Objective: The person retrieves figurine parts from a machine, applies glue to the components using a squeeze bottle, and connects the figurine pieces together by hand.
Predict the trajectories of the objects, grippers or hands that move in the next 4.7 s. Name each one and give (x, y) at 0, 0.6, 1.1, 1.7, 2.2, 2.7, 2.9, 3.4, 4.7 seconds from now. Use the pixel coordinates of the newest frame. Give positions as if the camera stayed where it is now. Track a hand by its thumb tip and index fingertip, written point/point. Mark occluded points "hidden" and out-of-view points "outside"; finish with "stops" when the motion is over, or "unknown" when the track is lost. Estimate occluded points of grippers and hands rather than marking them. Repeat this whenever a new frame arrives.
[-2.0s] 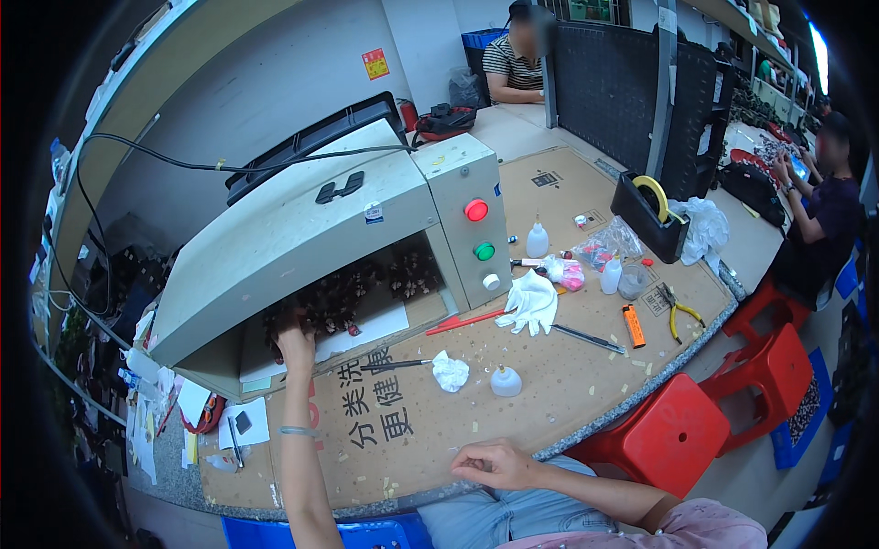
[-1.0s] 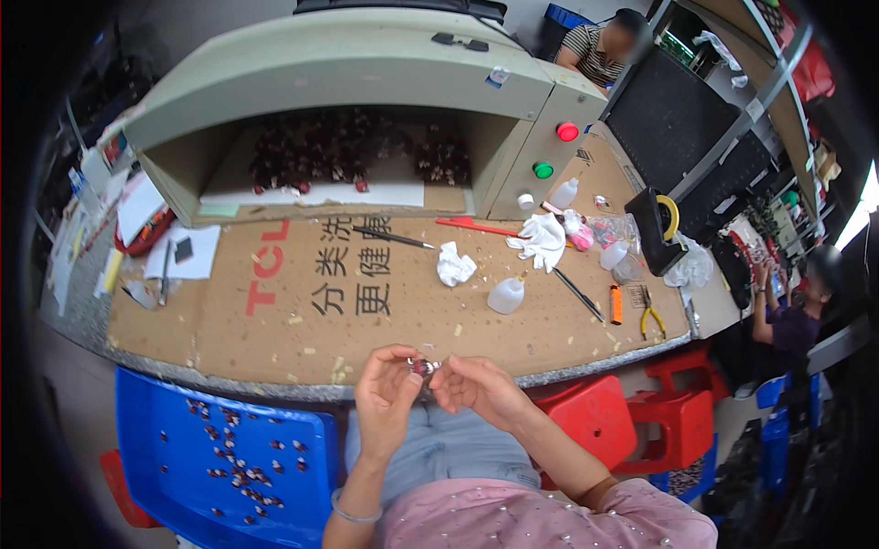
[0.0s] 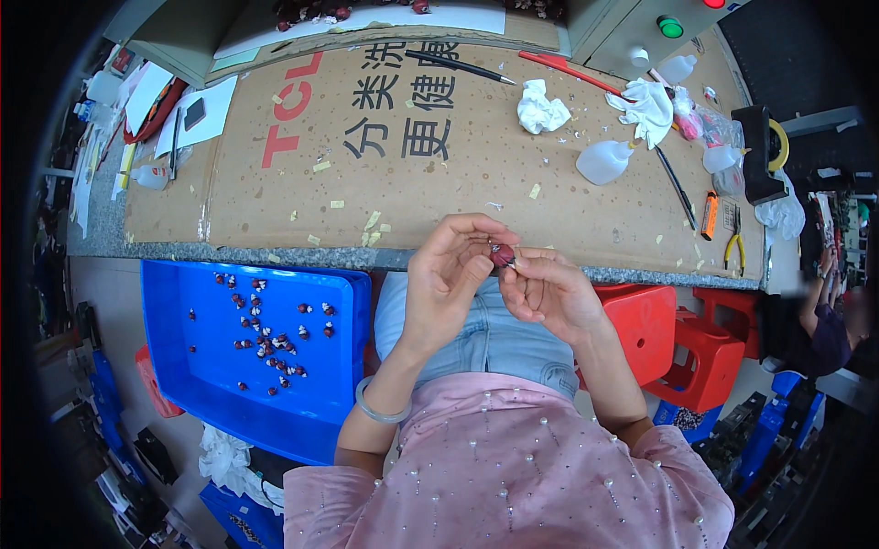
small dark red and white figurine: (501, 255) (476, 232) (484, 237) (482, 247) (474, 245) (473, 246) (474, 247) (472, 251) (521, 269)
white squeeze glue bottle with yellow nozzle: (604, 161) (603, 158) (583, 241) (565, 299) (555, 297) (553, 302) (553, 301) (552, 302) (596, 171)
left hand: (494, 260)/(496, 221) (461, 235)/(476, 208) (483, 244)/(484, 219) (483, 253)/(483, 232) (475, 251)/(475, 230) (474, 253)/(474, 232) (473, 253)/(475, 232) (471, 254)/(475, 236) (506, 269)/(510, 244)
right hand: (522, 254)/(513, 281) (609, 169)/(637, 147) (564, 250)/(589, 207) (532, 308)/(565, 267) (528, 304)/(556, 266) (527, 305)/(554, 269) (526, 305)/(554, 269) (529, 307)/(557, 267) (530, 247)/(520, 241)

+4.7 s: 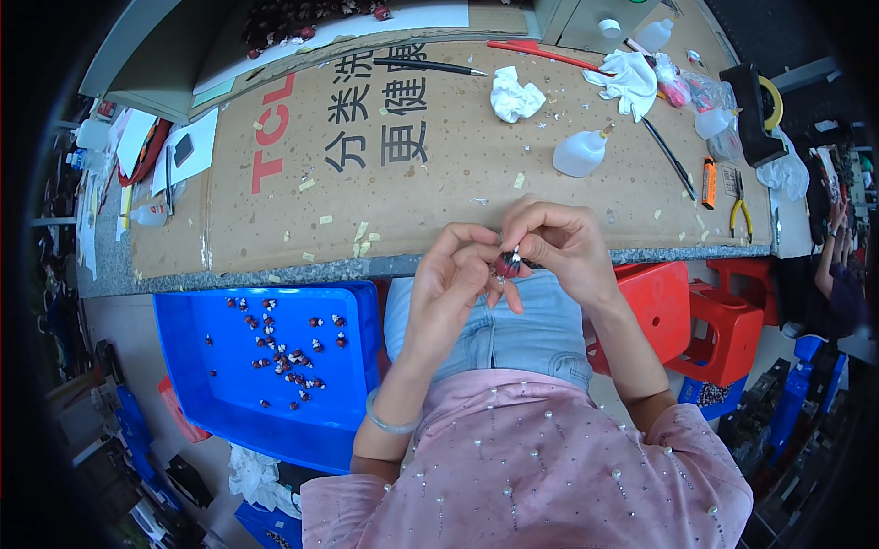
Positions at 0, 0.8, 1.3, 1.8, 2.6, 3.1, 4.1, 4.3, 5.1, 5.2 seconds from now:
small dark red and white figurine: (508, 264) (479, 251) (480, 250) (473, 250) (429, 189) (426, 195) (362, 107) (375, 113) (377, 139) (377, 139)
left hand: (490, 266)/(495, 239) (479, 260)/(477, 231) (474, 255)/(465, 232) (470, 254)/(463, 243) (417, 185)/(401, 185) (417, 189)/(396, 186) (342, 103)/(334, 102) (358, 112)/(349, 111) (365, 144)/(358, 138) (368, 144)/(359, 136)
right hand: (516, 241)/(505, 235) (500, 245)/(489, 240) (498, 249)/(490, 252) (490, 247)/(487, 253) (445, 190)/(445, 198) (445, 197)/(445, 204) (388, 101)/(386, 118) (394, 107)/(392, 124) (397, 132)/(389, 146) (396, 133)/(390, 148)

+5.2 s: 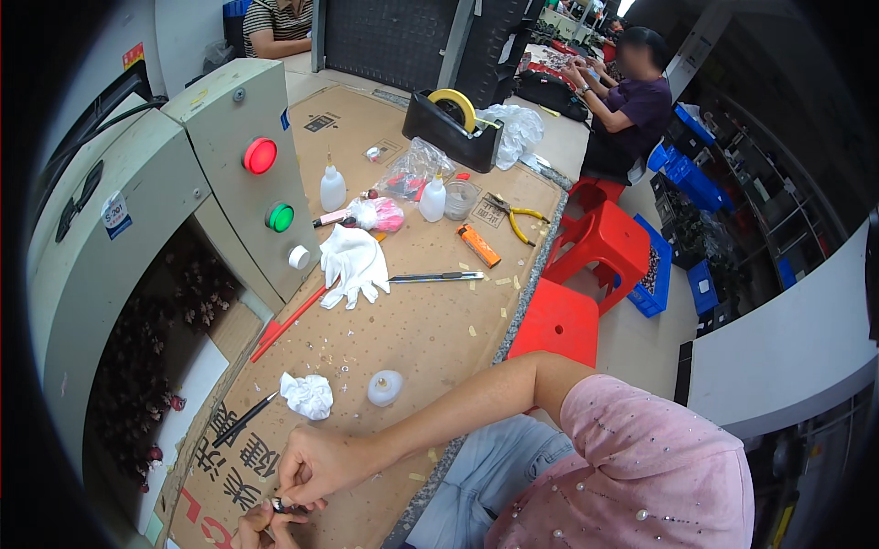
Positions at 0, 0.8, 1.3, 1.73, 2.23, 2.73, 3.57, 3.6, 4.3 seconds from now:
small dark red and white figurine: (283, 506) (286, 506) (287, 505) (288, 505) (291, 499) (291, 496) (274, 474) (274, 474) (284, 479)
left hand: (281, 508)/(271, 508) (275, 507)/(270, 515) (282, 508)/(274, 506) (285, 507)/(279, 502) (280, 502)/(279, 508) (283, 498)/(283, 506) (274, 485)/(261, 463) (274, 484)/(261, 462) (282, 481)/(275, 471)
right hand: (289, 501)/(297, 508) (290, 500)/(298, 507) (291, 500)/(300, 505) (292, 500)/(300, 506) (299, 499)/(304, 506) (295, 493)/(300, 499) (286, 469)/(278, 469) (286, 469)/(278, 469) (285, 475)/(289, 477)

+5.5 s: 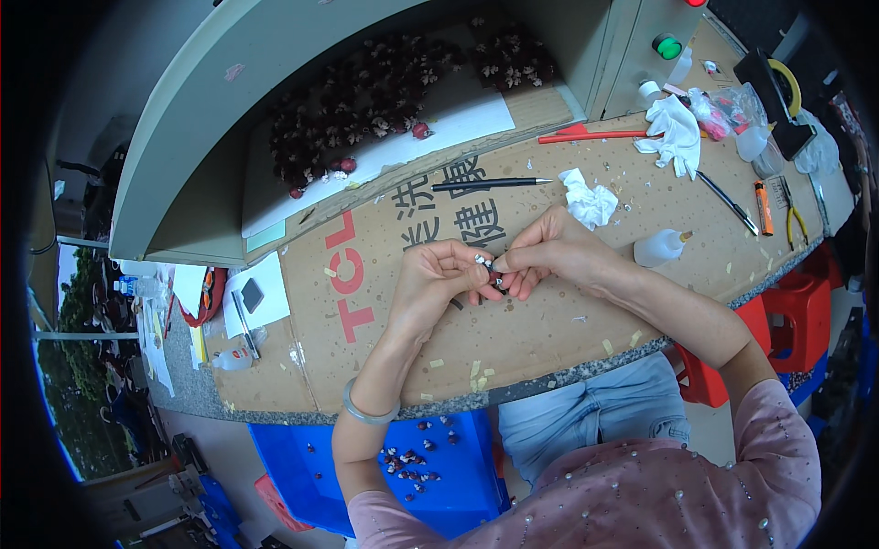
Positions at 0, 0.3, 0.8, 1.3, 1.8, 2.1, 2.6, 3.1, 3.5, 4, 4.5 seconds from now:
left hand: (487, 267)/(488, 261) (486, 267)/(488, 260) (489, 266)/(492, 257) (484, 269)/(487, 251) (490, 267)/(491, 249) (489, 268)/(492, 249) (483, 252)/(490, 241) (490, 270)/(475, 251) (511, 286)/(488, 224) (513, 288)/(490, 226) (510, 288)/(489, 245)
right hand: (502, 264)/(504, 276) (501, 263)/(503, 275) (501, 262)/(505, 279) (507, 269)/(507, 279) (505, 261)/(507, 273) (505, 259)/(505, 273) (502, 246)/(501, 257) (502, 271)/(487, 238) (502, 267)/(484, 241) (504, 266)/(483, 244) (500, 282)/(487, 268)

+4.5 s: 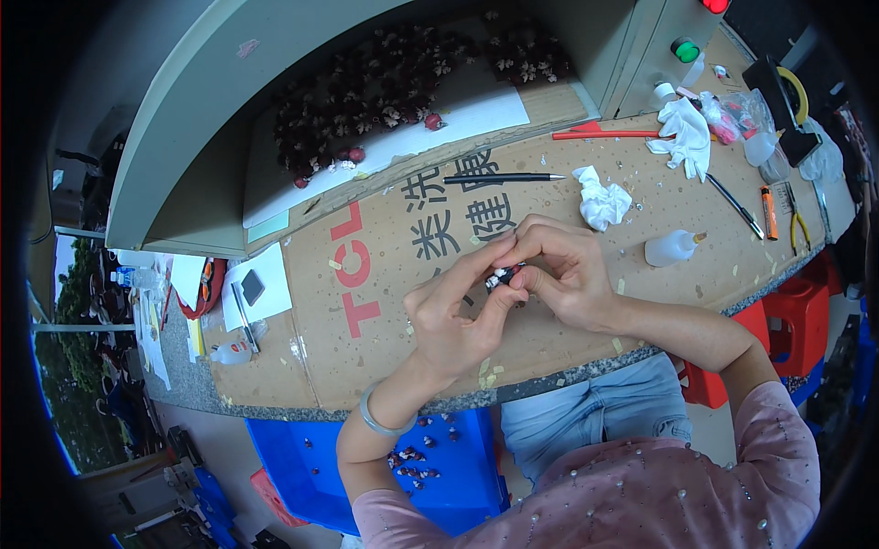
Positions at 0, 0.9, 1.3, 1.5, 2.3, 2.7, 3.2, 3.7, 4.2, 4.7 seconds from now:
small dark red and white figurine: (501, 277) (506, 276) (505, 276) (506, 279) (506, 288) (504, 286) (509, 241) (503, 248) (500, 247) (497, 253)
left hand: (525, 284)/(504, 240) (524, 282)/(505, 242) (522, 282)/(507, 243) (524, 285)/(508, 243) (530, 292)/(512, 252) (530, 291)/(509, 250) (495, 255)/(496, 223) (499, 257)/(498, 223) (494, 257)/(498, 229) (497, 262)/(496, 243)
right hand: (514, 278)/(502, 263) (516, 279)/(506, 267) (515, 277)/(505, 268) (517, 280)/(507, 270) (521, 287)/(515, 276) (513, 288)/(513, 273) (510, 261)/(512, 230) (507, 265)/(504, 235) (521, 235)/(514, 231) (519, 246)/(511, 247)

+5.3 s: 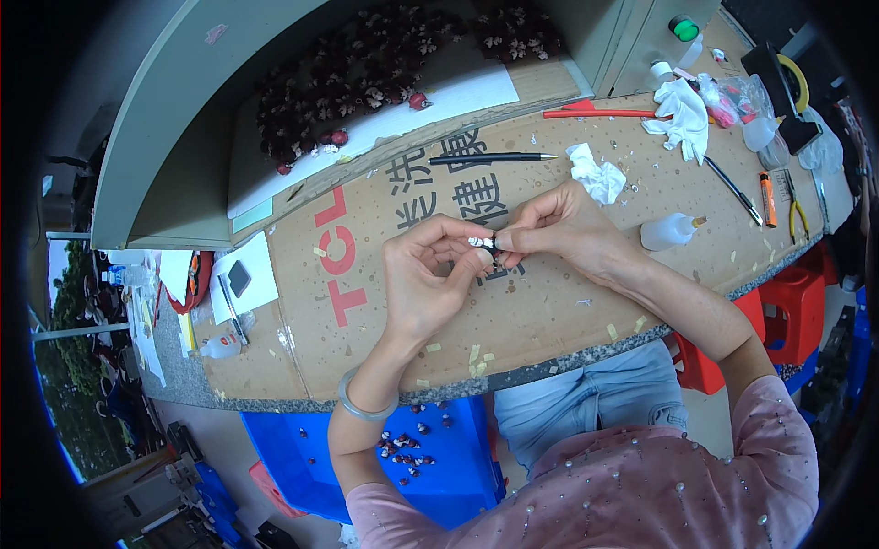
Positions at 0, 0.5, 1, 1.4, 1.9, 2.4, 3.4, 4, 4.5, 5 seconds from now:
small dark red and white figurine: (488, 246) (487, 248) (493, 253) (493, 252) (490, 249) (486, 234) (486, 234) (348, 435) hidden hidden
left hand: (482, 253)/(486, 235) (483, 250)/(485, 233) (486, 254)/(491, 236) (489, 252)/(491, 234) (486, 249)/(488, 233) (480, 238)/(486, 219) (473, 217)/(474, 248) (327, 428)/(311, 418) (389, 43)/(390, 29) (337, 50)/(331, 36)
right hand: (508, 242)/(505, 245) (504, 241)/(510, 250) (504, 241)/(512, 253) (505, 242)/(512, 252) (506, 246)/(510, 250) (505, 223)/(509, 240) (499, 232)/(482, 218) (491, 252)/(475, 235) (501, 230)/(488, 215) (497, 239)/(482, 221)

